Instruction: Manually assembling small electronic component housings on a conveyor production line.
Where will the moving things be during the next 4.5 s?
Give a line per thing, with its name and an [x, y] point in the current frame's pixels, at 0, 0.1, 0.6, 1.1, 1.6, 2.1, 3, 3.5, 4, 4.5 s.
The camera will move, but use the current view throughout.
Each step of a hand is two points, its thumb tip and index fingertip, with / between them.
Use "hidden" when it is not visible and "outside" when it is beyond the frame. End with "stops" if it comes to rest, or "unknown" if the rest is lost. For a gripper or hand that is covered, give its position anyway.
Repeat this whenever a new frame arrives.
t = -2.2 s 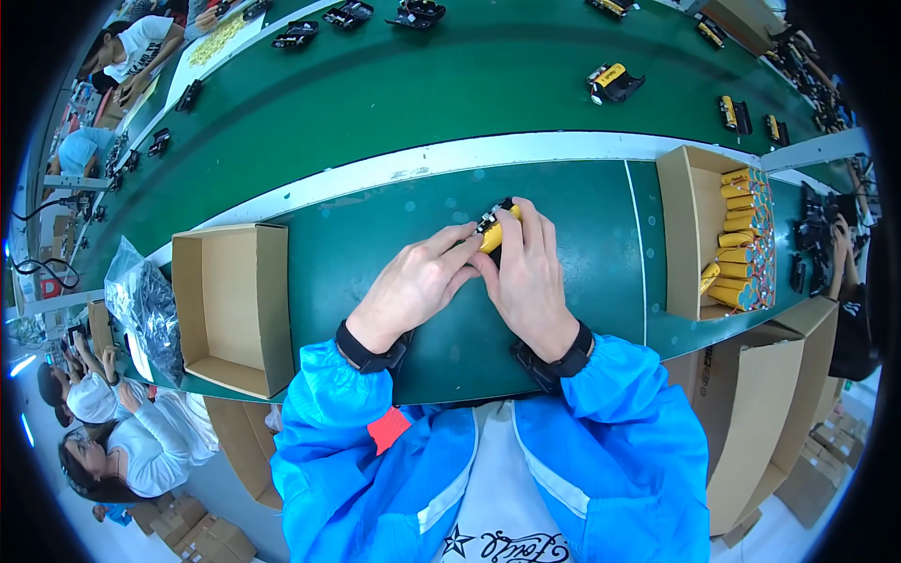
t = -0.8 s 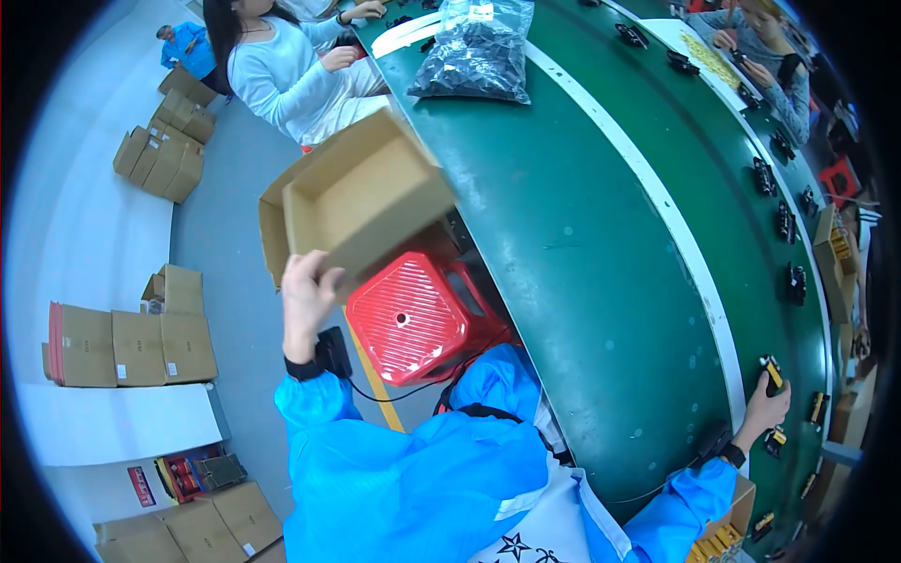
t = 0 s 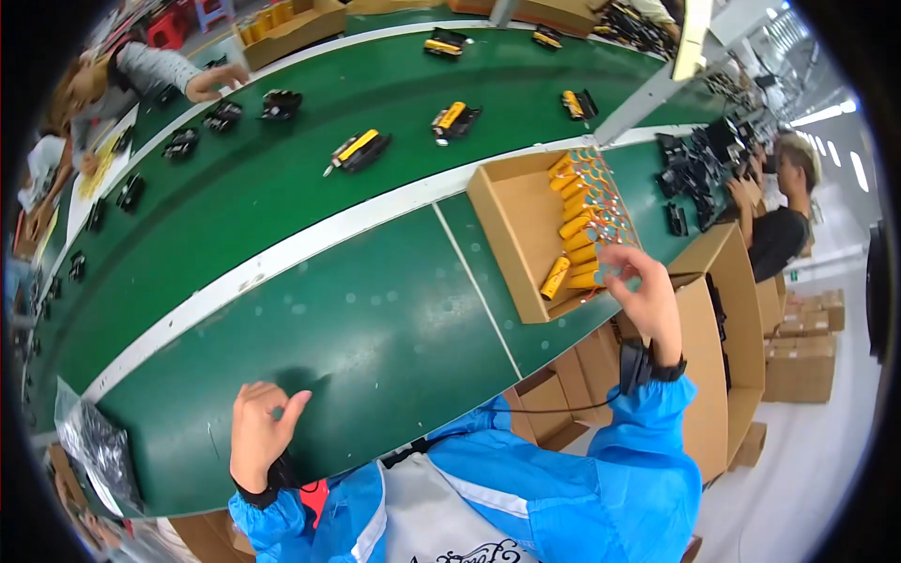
black plastic housing: [282, 104] [282, 104] [282, 104] [338, 37] [367, 62] [318, 185] [227, 118] stops
black plastic housing: [222, 117] [222, 117] [222, 117] [222, 117] [222, 117] [222, 117] [222, 117] [222, 117] [240, 71] [203, 90]
black plastic housing: hidden hidden hidden hidden hidden [212, 120] [133, 166] [143, 166] [154, 167] [154, 167]
yellow battery with wires: [555, 277] [555, 277] [648, 278] [581, 339] [539, 282] [459, 312] [444, 303] [427, 291] [423, 303] hidden
left hand: [296, 391]/[278, 410] [378, 336]/[349, 345] [435, 203]/[425, 204] [341, 56]/[328, 62] [360, 78]/[351, 87] [312, 201]/[305, 187] [134, 168]/[120, 192] [141, 162]/[129, 177] [264, 91]/[241, 63] [223, 133]/[215, 66]
right hand: [605, 280]/[600, 262] [630, 284]/[624, 265] [641, 297]/[645, 271] [568, 362]/[579, 335] [537, 278]/[528, 273] [453, 260]/[436, 275] [449, 255]/[440, 262] [446, 248]/[438, 261] [441, 254]/[430, 263] unknown

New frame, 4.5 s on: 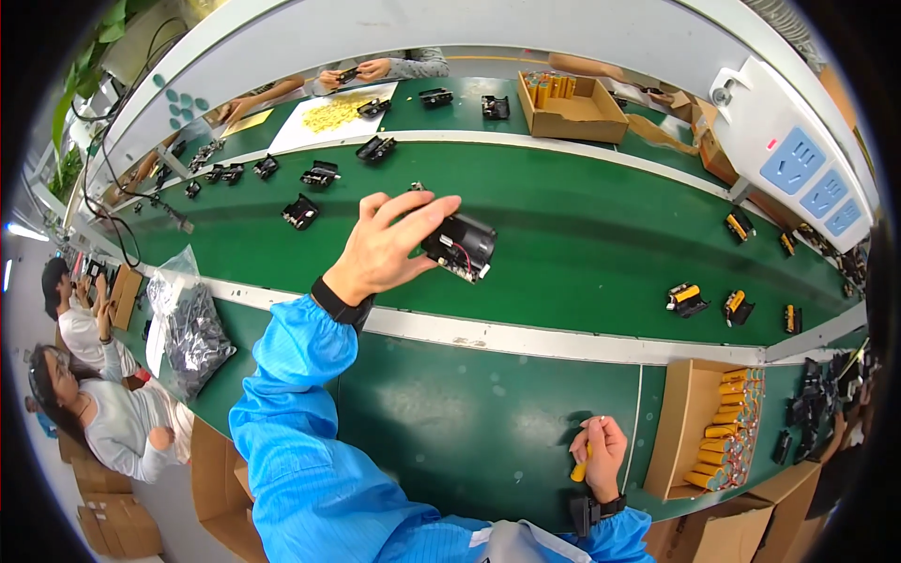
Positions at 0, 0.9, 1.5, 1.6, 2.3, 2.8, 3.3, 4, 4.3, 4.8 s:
black plastic housing: [459, 245] [496, 404] [502, 403] [508, 404] [511, 417] [506, 414] [508, 413] [508, 414] [507, 414] [502, 409]
yellow battery with wires: hidden hidden [548, 464] [547, 460] hidden hidden hidden [533, 404] [532, 402] [509, 410]
left hand: [431, 257]/[452, 199] [513, 459]/[519, 444] [501, 397]/[476, 373] [507, 401]/[484, 373] [497, 428]/[496, 385] [494, 424]/[495, 385] [497, 424]/[493, 388] [500, 422]/[488, 396] [501, 422]/[490, 398] [486, 428]/[486, 394]

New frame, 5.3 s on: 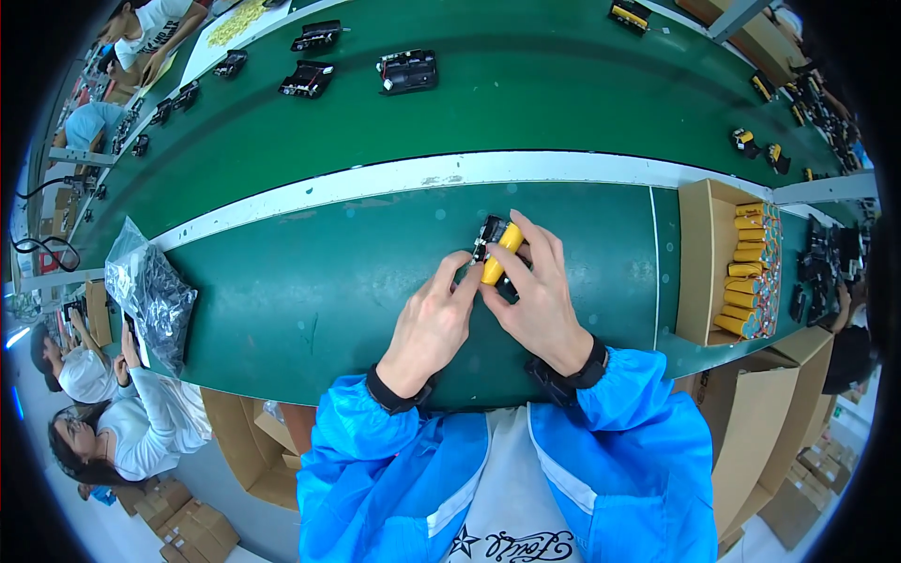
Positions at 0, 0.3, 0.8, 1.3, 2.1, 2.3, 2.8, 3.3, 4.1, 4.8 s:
black plastic housing: [498, 253] [511, 253] [494, 249] [478, 250] [524, 232] [546, 227] [601, 221] [655, 250] [419, 78] [419, 78]
black plastic housing: [408, 72] [408, 72] [408, 72] [408, 72] [408, 72] [408, 72] [408, 72] [408, 72] [408, 72] [598, 222]
yellow battery with wires: [503, 253] [513, 255] [498, 251] [481, 251] [524, 233] [547, 229] [605, 218] [646, 240] [407, 78] [407, 78]
yellow battery with wires: hidden hidden hidden hidden hidden hidden hidden hidden [761, 370] [634, 315]
left hand: [465, 296]/[476, 268] [468, 292]/[483, 259] [471, 290]/[486, 261] [468, 291]/[479, 263] [468, 292]/[484, 261] [469, 292]/[490, 258] [500, 263]/[497, 241] [545, 248]/[531, 231] [515, 75]/[504, 23] [555, 261]/[533, 201]
right hand: [489, 283]/[489, 252] [490, 285]/[491, 252] [488, 279]/[495, 244] [485, 280]/[492, 243] [483, 284]/[489, 247] [491, 283]/[498, 245] [504, 276]/[522, 214] [729, 316]/[740, 293] [805, 358]/[798, 353] [652, 270]/[640, 270]

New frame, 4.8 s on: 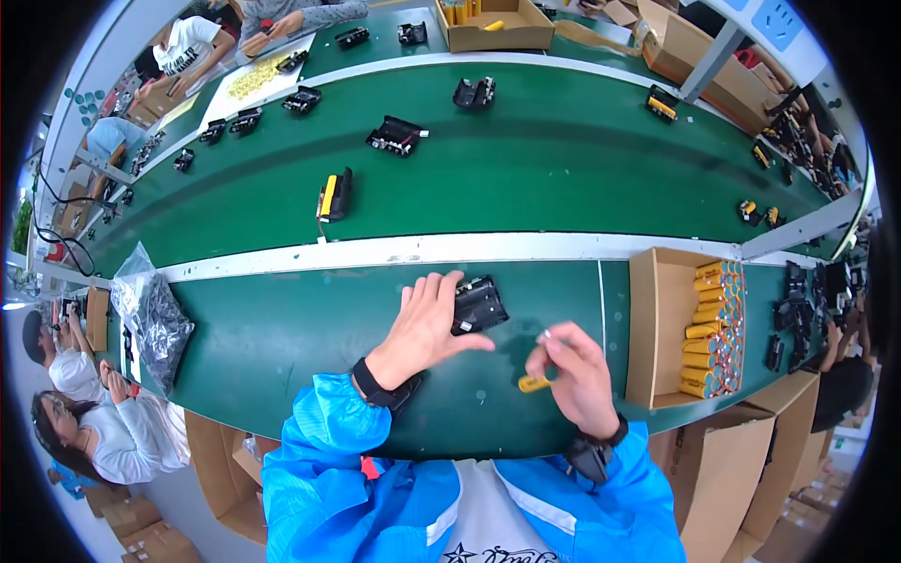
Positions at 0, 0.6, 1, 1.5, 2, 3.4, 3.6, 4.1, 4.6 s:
black plastic housing: [476, 304] [485, 321] [483, 319] [484, 317] [484, 317] [450, 313] [440, 309] [452, 302] [487, 283]
yellow battery with wires: [535, 381] [478, 366] [476, 369] [489, 374] [501, 333] [430, 316] [421, 312] [452, 295] [498, 274]
left hand: [478, 334]/[460, 284] [464, 340]/[465, 294] [460, 335]/[457, 297] [465, 333]/[459, 301] [472, 331]/[452, 299] [427, 349]/[428, 327] [422, 348]/[420, 321] [449, 313]/[439, 298] [479, 287]/[457, 281]
right hand: [554, 342]/[543, 343] [478, 315]/[480, 312] [467, 322]/[469, 317] [472, 315]/[472, 312] [514, 344]/[509, 324] [439, 339]/[441, 309] [429, 336]/[432, 303] [444, 334]/[450, 298] [714, 350]/[726, 332]

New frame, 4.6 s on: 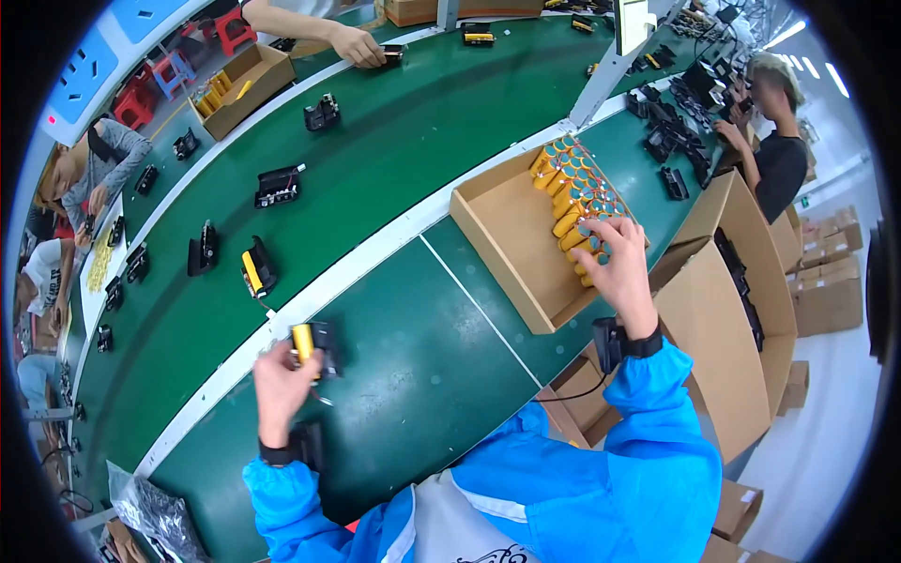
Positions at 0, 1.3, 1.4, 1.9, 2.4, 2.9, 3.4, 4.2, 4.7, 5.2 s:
black plastic housing: [279, 186] [352, 358] [349, 375] [353, 381] [351, 370] [357, 368] [376, 371] [361, 371] [367, 379] [367, 364]
black plastic housing: [314, 349] [202, 362] stops
yellow battery with wires: [303, 345] [199, 366] stops
yellow battery with wires: hidden [428, 413] [431, 404] [391, 427] [362, 433] [363, 427] [390, 447] [381, 460] [381, 444] [349, 386]
left hand: [313, 354]/[297, 360] [309, 376]/[337, 364] [310, 403]/[334, 392] [326, 409]/[296, 384] [330, 406]/[297, 381] unknown
right hand: [583, 250]/[582, 226] [432, 358]/[411, 370] [410, 372]/[393, 385] [366, 400]/[358, 407] [323, 399]/[323, 398] [323, 395]/[320, 393] [345, 415]/[344, 414] [333, 430]/[334, 433] [391, 459]/[381, 443] [366, 382]/[340, 374]

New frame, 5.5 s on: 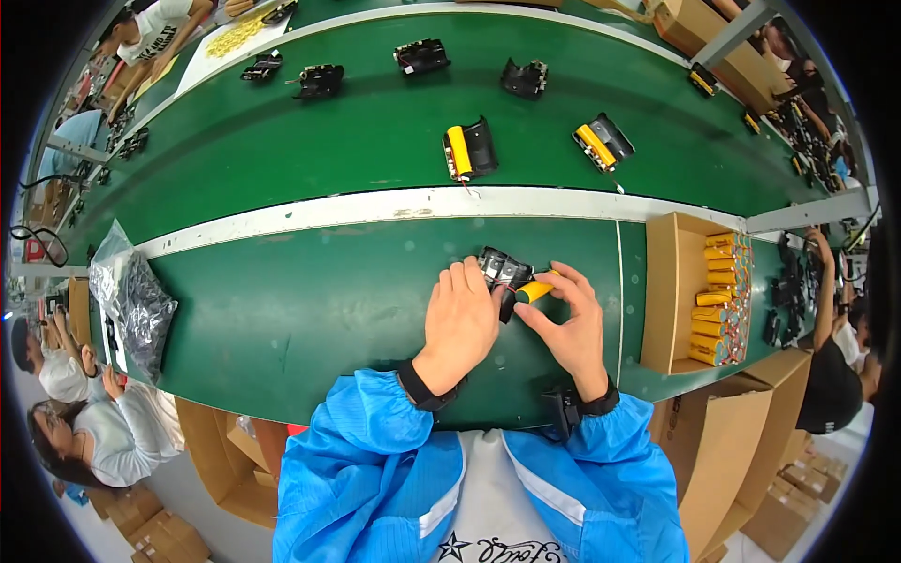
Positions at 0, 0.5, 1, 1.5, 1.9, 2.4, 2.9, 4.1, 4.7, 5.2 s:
black plastic housing: [503, 277] [496, 320] [477, 321] [476, 339] [476, 339] [460, 306] [488, 270] [374, 128] [387, 127] [387, 127]
black plastic housing: [525, 77] [525, 77] [525, 77] [525, 77] [525, 77] [525, 77] [525, 77] [525, 77] [704, 79] [584, 270]
yellow battery with wires: [535, 290] [541, 329] [495, 319] [496, 331] [496, 337] [474, 304] [489, 268] hidden [377, 127] [377, 127]
yellow battery with wires: hidden hidden hidden hidden hidden hidden hidden [743, 306] [709, 352] [632, 391]
left hand: [498, 292]/[475, 268] [484, 334]/[457, 307] [455, 364]/[453, 322] [444, 373]/[449, 351] [440, 378]/[440, 368] [427, 353]/[433, 338] [493, 287]/[474, 262] [384, 112]/[365, 105] [615, 90]/[617, 92] [561, 313]/[559, 305]
right hand: [531, 309]/[541, 280] [521, 355]/[529, 326] [472, 350]/[470, 328] [475, 359]/[477, 336] [473, 361]/[476, 337] [451, 334]/[469, 294] [480, 305]/[497, 255] [761, 319]/[766, 313] [721, 316]/[706, 286] [629, 347]/[607, 296]

